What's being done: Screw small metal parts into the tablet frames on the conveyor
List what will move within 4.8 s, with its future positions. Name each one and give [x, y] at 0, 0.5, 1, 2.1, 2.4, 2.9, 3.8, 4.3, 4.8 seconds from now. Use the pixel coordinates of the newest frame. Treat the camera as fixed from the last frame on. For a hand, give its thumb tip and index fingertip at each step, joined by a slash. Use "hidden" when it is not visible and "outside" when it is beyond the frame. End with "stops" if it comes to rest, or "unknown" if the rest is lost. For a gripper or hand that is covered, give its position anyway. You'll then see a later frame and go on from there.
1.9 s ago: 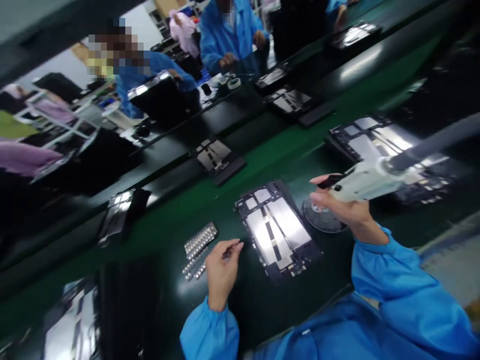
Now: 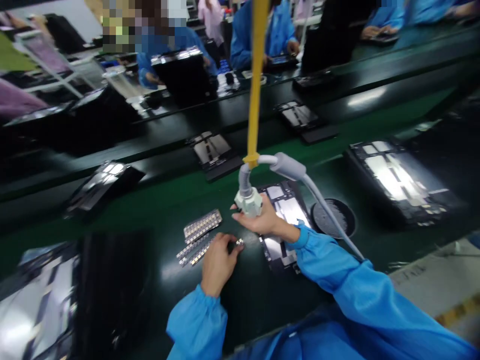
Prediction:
white electric screwdriver: [249, 202] [371, 179] [353, 184] [247, 185] [247, 187] [274, 180] [296, 215] [363, 183] [373, 185]
black and silver tablet frame: [283, 226] [283, 226] [283, 226] [283, 226] [283, 226] [275, 227] [225, 147] stops
black and silver tablet frame: [211, 150] [211, 150] [211, 150] [211, 150] [211, 150] [211, 150] [169, 165] [207, 190] [257, 224]
left hand: [240, 244]/[238, 240] [248, 242]/[239, 245] [236, 241]/[230, 239] [242, 247]/[244, 238] [237, 249]/[239, 240] [286, 268]/[286, 249] [171, 187]/[174, 172] unknown
right hand: [227, 220]/[234, 214] [330, 187]/[333, 183] [321, 190]/[324, 185] [225, 206]/[228, 199] [225, 208]/[230, 201] [240, 201]/[243, 190] [276, 227]/[269, 206] [325, 190]/[327, 184] [337, 191]/[338, 182]

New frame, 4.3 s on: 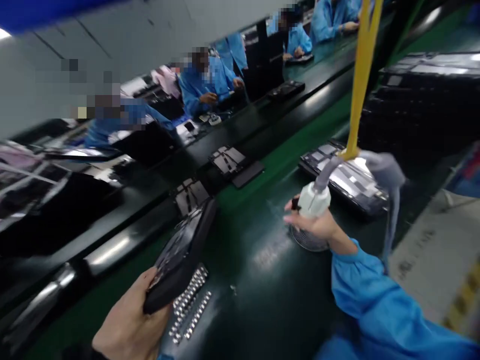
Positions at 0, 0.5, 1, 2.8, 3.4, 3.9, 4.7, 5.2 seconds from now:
white electric screwdriver: [313, 202] [326, 197] [318, 197] [218, 257] [267, 230] [315, 192] [313, 194] [317, 192]
black and silver tablet frame: [196, 239] [255, 257] [262, 252] [266, 262] stops
right hand: [283, 220]/[287, 211] [299, 213]/[300, 202] [293, 214]/[297, 206] [200, 290]/[206, 275] [242, 260]/[239, 244] [289, 208]/[292, 199] stops

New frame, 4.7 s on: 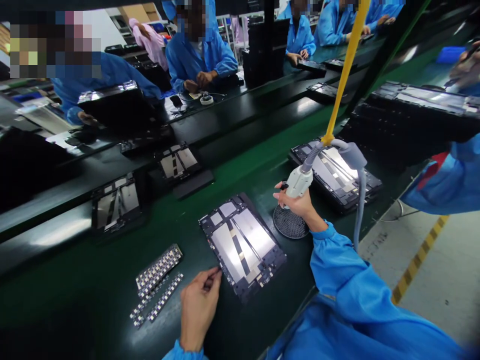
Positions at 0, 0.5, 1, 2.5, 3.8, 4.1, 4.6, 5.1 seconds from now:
white electric screwdriver: [299, 182] [303, 180] [266, 195] [205, 211] [248, 233] [249, 231] [243, 231] [256, 213]
black and silver tablet frame: [179, 163] [179, 163] [179, 163] [179, 163] [121, 173] [130, 181] [129, 186] [178, 218]
right hand: [274, 194]/[277, 187] [272, 193]/[276, 187] [240, 216]/[242, 200] [180, 239]/[185, 229] [231, 249]/[232, 239] [230, 247]/[231, 238] [225, 248]/[228, 236] [238, 238]/[239, 220]

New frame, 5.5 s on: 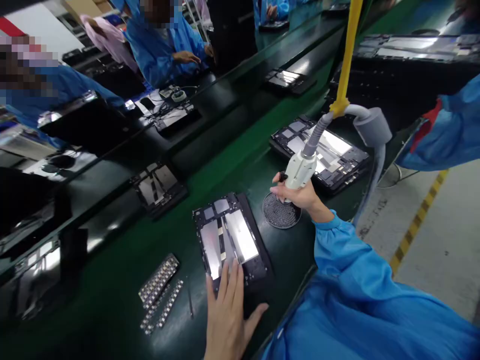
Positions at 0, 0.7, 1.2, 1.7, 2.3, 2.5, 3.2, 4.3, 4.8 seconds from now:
white electric screwdriver: [299, 172] [284, 175] [282, 177] [252, 194] [209, 217] [199, 220] [194, 226] [195, 236] [289, 165]
black and silver tablet frame: [229, 243] [240, 235] [245, 243] stops
left hand: [258, 295]/[242, 265] [246, 272]/[249, 256] [228, 270]/[222, 267] [220, 250]/[219, 252] [217, 243]/[217, 245] [219, 242]/[216, 242] [220, 241]/[216, 241] [157, 334]/[161, 324] [167, 321]/[162, 318]
right hand: [269, 188]/[274, 181] [259, 193]/[263, 184] [259, 194]/[261, 183] [217, 229]/[219, 210] [181, 257]/[183, 238] [175, 258]/[177, 240] [169, 262]/[172, 242] [173, 268]/[177, 253] [258, 193]/[263, 182]

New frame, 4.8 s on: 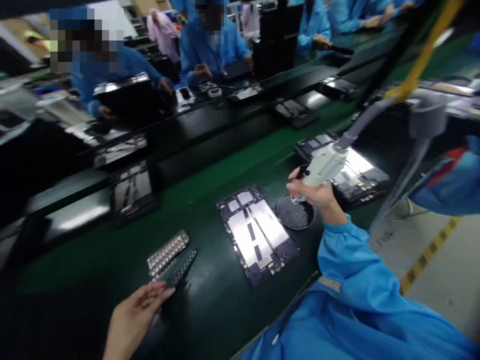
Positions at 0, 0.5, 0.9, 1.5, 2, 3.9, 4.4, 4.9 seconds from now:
white electric screwdriver: [324, 166] [307, 175] [302, 176] [241, 196] [230, 195] hidden hidden [361, 195]
black and silver tablet frame: [345, 167] [345, 167] [345, 167] [345, 167] [345, 167] [340, 161] [348, 146] [243, 208]
narrow strip of metal parts: [180, 270] [205, 256] stops
left hand: [176, 287]/[169, 285] [195, 269]/[188, 274] [229, 265]/[227, 263] [219, 258]/[223, 255] [209, 262]/[216, 256] [325, 207]/[341, 184] [338, 157]/[364, 146] [233, 256]/[245, 237]
right hand: [289, 186]/[293, 179] [282, 186]/[283, 178] [280, 186]/[283, 179] [218, 217]/[219, 207] [205, 218]/[208, 207] unknown

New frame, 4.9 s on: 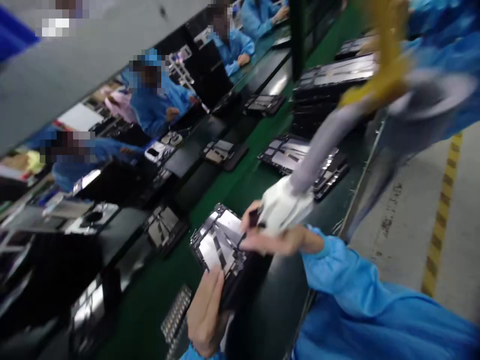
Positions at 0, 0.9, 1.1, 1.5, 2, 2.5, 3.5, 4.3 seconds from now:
white electric screwdriver: [283, 208] [270, 196] [273, 195] [270, 197] [204, 252] [190, 265] [190, 269] [263, 202]
black and silver tablet frame: [221, 245] [240, 261] [240, 261] [242, 271] stops
narrow strip of metal parts: [210, 306] [210, 306] [210, 306] [217, 301] [213, 312] [218, 303] [225, 290] [219, 305]
left hand: [221, 301]/[220, 281] [269, 282]/[269, 264] [235, 292]/[234, 278] [214, 300]/[216, 299] [218, 277]/[219, 278] [222, 274]/[215, 279] [201, 325]/[201, 324] [194, 323]/[194, 324]
right hand: [237, 249]/[240, 234] [251, 213]/[254, 204] [251, 212]/[254, 204] [243, 219]/[244, 206] [183, 292]/[183, 273] [174, 304]/[178, 285] [172, 313]/[172, 288] [244, 223]/[248, 213]

